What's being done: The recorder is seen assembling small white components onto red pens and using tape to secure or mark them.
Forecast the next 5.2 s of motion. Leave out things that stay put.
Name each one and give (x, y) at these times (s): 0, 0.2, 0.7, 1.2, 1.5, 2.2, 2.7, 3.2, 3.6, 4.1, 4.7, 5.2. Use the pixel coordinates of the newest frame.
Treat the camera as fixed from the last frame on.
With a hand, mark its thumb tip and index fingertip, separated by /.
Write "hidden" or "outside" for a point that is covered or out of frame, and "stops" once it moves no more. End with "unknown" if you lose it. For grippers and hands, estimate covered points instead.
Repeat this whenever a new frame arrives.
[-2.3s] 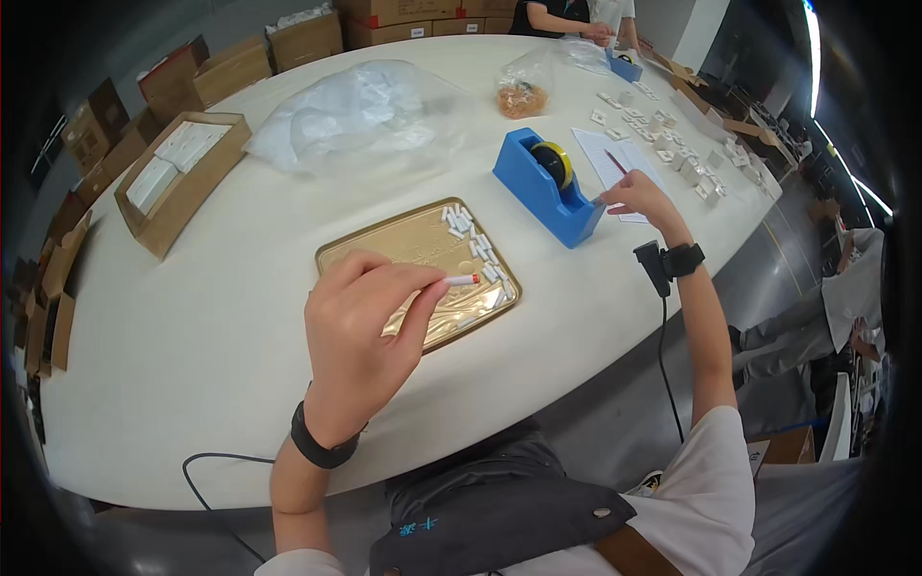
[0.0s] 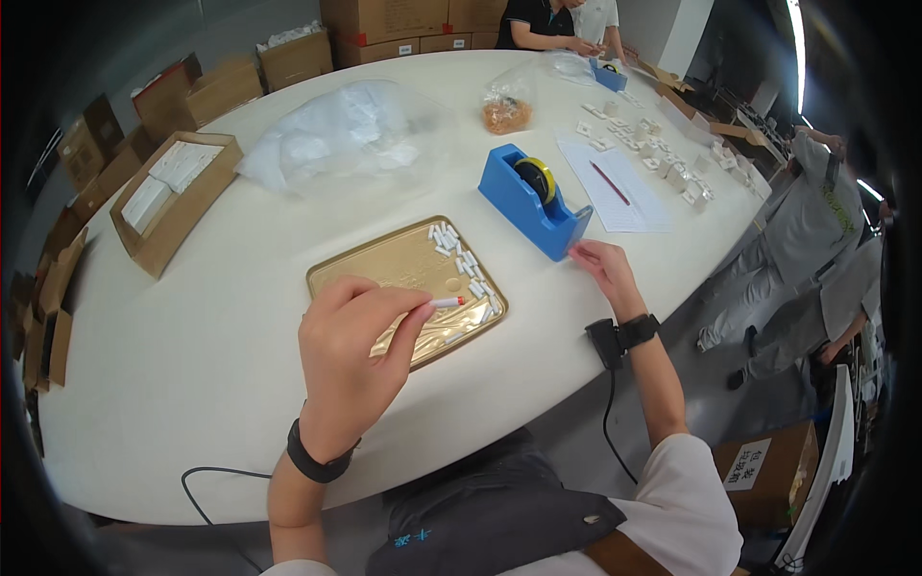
red pen: (436, 302) (437, 306) (428, 313) (432, 318) (431, 319) (428, 320) (416, 297) (411, 307) (414, 312) (404, 307) (275, 278) (290, 279)
small white paper roll: (445, 302) (447, 304) (436, 311) (437, 316) (437, 316) (432, 316) (418, 295) (419, 303) (420, 310) (430, 302) hidden hidden
small piece of clear tape: (571, 255) (550, 272) (458, 317) (442, 320) (441, 321) (435, 321) hidden hidden hidden hidden hidden hidden
left hand: (424, 307)/(425, 299) (425, 312)/(425, 303) (416, 319)/(413, 318) (423, 324)/(422, 322) (421, 325)/(422, 322) (414, 326)/(416, 320) (398, 322)/(397, 305) (398, 314)/(395, 304) (402, 315)/(402, 311) (406, 309)/(407, 248) (256, 293)/(254, 246) (270, 304)/(266, 264)
right hand: (587, 237)/(582, 241) (560, 263)/(557, 261) (470, 318)/(472, 310) (457, 320)/(458, 312) (457, 318)/(458, 310) (454, 316)/(453, 309) (452, 303)/(468, 296) (445, 317)/(441, 301) (451, 309)/(445, 293) (437, 309)/(430, 290) (440, 275)/(434, 266) (383, 176)/(381, 173)

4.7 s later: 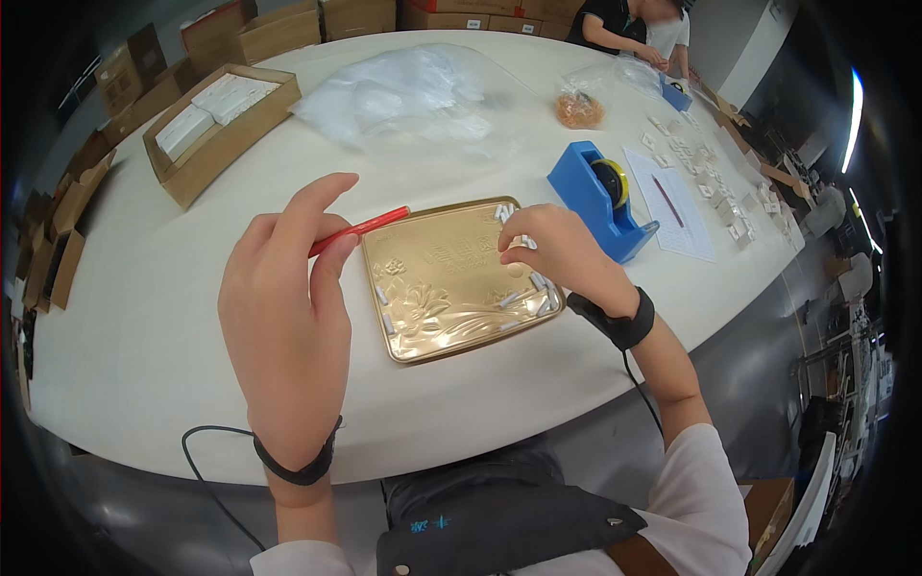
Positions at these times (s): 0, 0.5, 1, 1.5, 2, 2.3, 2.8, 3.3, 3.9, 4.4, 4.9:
red pen: (360, 229) (384, 234) (368, 202) (428, 388) (407, 324) (381, 308) (423, 342) (434, 387) (435, 368) (426, 357) (424, 354)
translucent white paper slip: hidden hidden (451, 110) (519, 320) (527, 305) (524, 302) (536, 283) (550, 293) (552, 301) (547, 302) (541, 301)
left hand: (331, 243)/(341, 186) (349, 259)/(356, 211) (337, 257)/(343, 196) (521, 354)/(481, 286) (503, 304)/(493, 286) (499, 307)/(485, 297) (526, 315)/(487, 216) (513, 323)/(515, 308) (521, 306)/(497, 247) (516, 308)/(505, 251) (518, 307)/(506, 254)
right hand: (511, 258)/(507, 247) (451, 142)/(449, 139) (449, 115)/(451, 116) (563, 336)/(553, 321) (578, 298)/(562, 280) (575, 309)/(564, 287) (554, 316)/(562, 292) (568, 326)/(576, 300) (567, 309)/(624, 270) (567, 302)/(614, 261) (578, 294)/(621, 261)

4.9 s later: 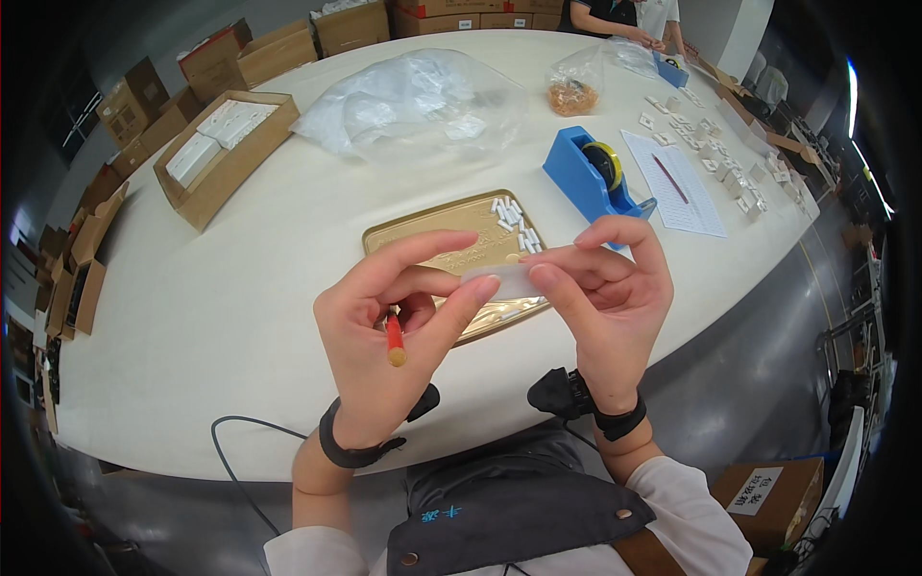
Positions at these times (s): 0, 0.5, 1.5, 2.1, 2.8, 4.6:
red pen: (395, 337) (436, 307) (431, 314) (389, 309) (443, 269) (511, 302)
translucent white paper slip: (503, 281) (482, 288) (488, 267) (477, 250) (525, 236) (532, 329)
left hand: (481, 289)/(464, 240) (475, 297)/(468, 253) (457, 276)/(448, 271) (454, 267)/(447, 260) (478, 268)/(452, 215) (492, 320)/(499, 302)
right hand: (540, 271)/(582, 235) (521, 278)/(543, 256) (535, 251)/(574, 199) (466, 294)/(504, 212) (540, 237)/(539, 219) (544, 304)/(542, 292)

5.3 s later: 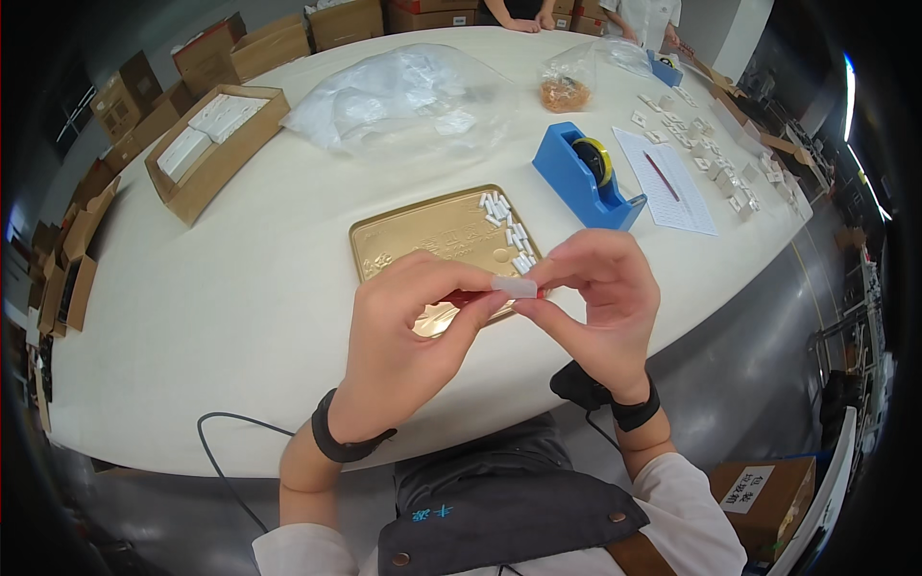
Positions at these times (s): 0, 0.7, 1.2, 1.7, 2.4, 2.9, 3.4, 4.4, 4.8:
red pen: (478, 295) (489, 301) (484, 295) (474, 290) (480, 281) (480, 280) (491, 281) (488, 275) (486, 272)
translucent white paper slip: (514, 288) (523, 291) (516, 278) (505, 274) (504, 274) (506, 277) (501, 280) (498, 275) (496, 272)
left hand: (492, 304)/(494, 287) (501, 305)/(505, 288) (496, 300)/(494, 283) (493, 294)/(487, 276) (488, 287)/(487, 273) (490, 286)/(481, 272) (479, 286)/(477, 277) (473, 282)/(473, 270) unknown
right hand: (518, 314)/(558, 246) (530, 311)/(568, 257) (524, 305)/(561, 256) (516, 298)/(575, 221) (519, 285)/(566, 219) (521, 279)/(570, 225) (552, 264)/(582, 220) (637, 194)/(637, 196) (635, 192)/(641, 196)

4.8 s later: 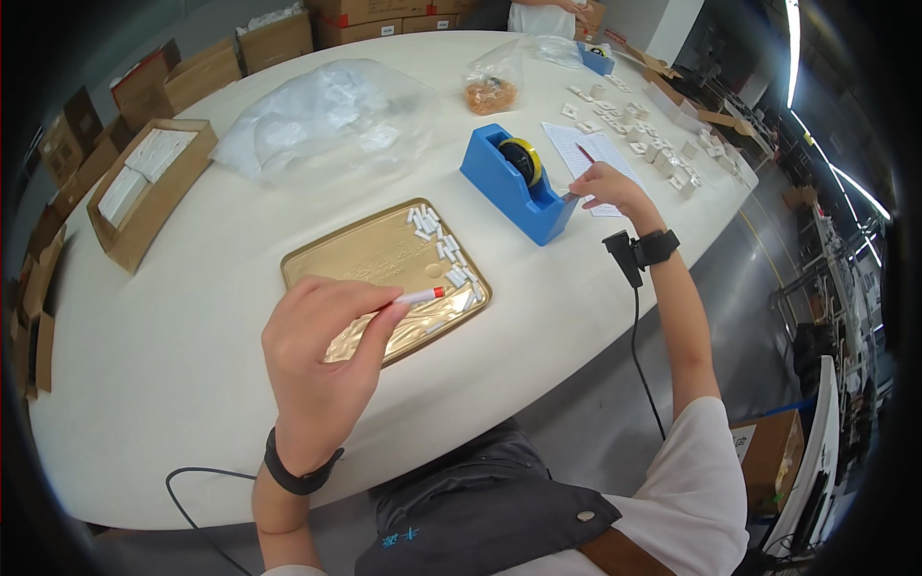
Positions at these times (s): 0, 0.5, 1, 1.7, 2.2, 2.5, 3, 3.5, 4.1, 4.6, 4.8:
red pen: (408, 298) (403, 296) (403, 295) (407, 296) (409, 295) (409, 295) (429, 315) (431, 333) (426, 322) (420, 307) (406, 303)
translucent white paper slip: (420, 297) (412, 294) (410, 293) (419, 294) (421, 292) (420, 293) (400, 337) (398, 354) (401, 335) (398, 320) (381, 317)
small piece of clear tape: hidden hidden hidden (566, 208) (562, 218) (559, 232) (467, 342) (438, 333) (431, 323) (429, 306) hidden
right hand: (569, 186)/(575, 189) (575, 186)/(581, 189) (575, 196)/(585, 201) (580, 200)/(571, 205) (581, 203)/(571, 205) (577, 217)/(568, 219) (483, 336)/(475, 333) (461, 326)/(455, 323) (446, 319)/(449, 318) (444, 310)/(460, 308) (450, 316)/(473, 300)

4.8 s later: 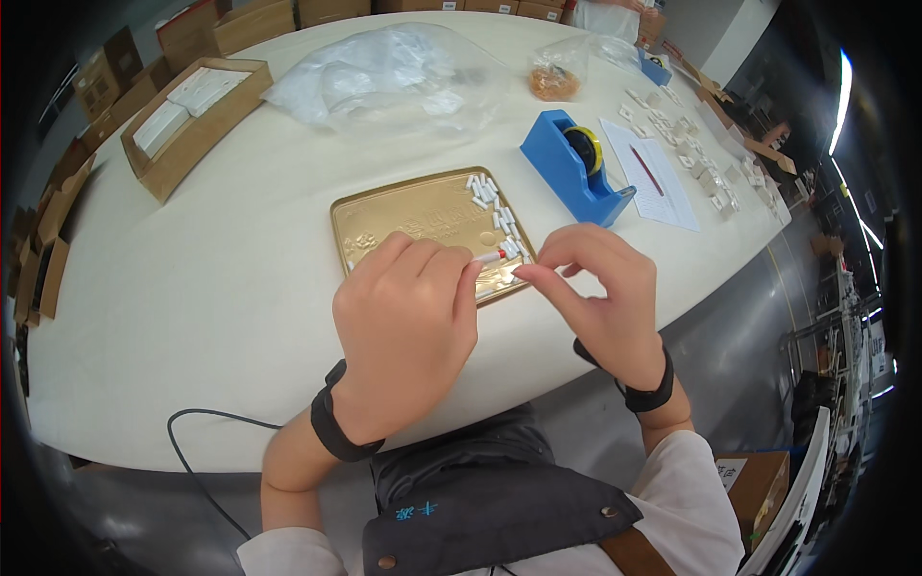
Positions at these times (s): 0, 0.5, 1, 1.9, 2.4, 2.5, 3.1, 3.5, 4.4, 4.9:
red pen: (483, 258) (491, 273) (484, 279) (296, 223) (311, 204) (314, 202) (381, 215) (430, 243) (404, 260) (425, 296)
translucent white paper slip: (488, 256) (501, 271) (493, 273) (353, 179) (353, 179) (353, 179) hidden hidden hidden hidden
translucent white paper slip: hidden hidden hidden hidden (451, 123) (451, 121) (445, 166) (479, 250) (511, 276) (536, 266)
left hand: (462, 274)/(459, 273) (478, 275)/(478, 271) (480, 276)/(477, 278) (275, 240)/(267, 232) (286, 225)/(277, 215) (291, 224)/(282, 216) (397, 252)/(359, 169) (460, 250)/(438, 175) (485, 277)/(466, 275) (512, 292)/(477, 203)
right hand: (523, 278)/(547, 266) (519, 287)/(526, 260) (509, 284)/(513, 263) (460, 158)/(468, 150) (459, 136)/(455, 121) (459, 136)/(453, 123) (457, 189)/(432, 127) (489, 292)/(506, 169) (542, 285)/(543, 266) (547, 302)/(553, 276)

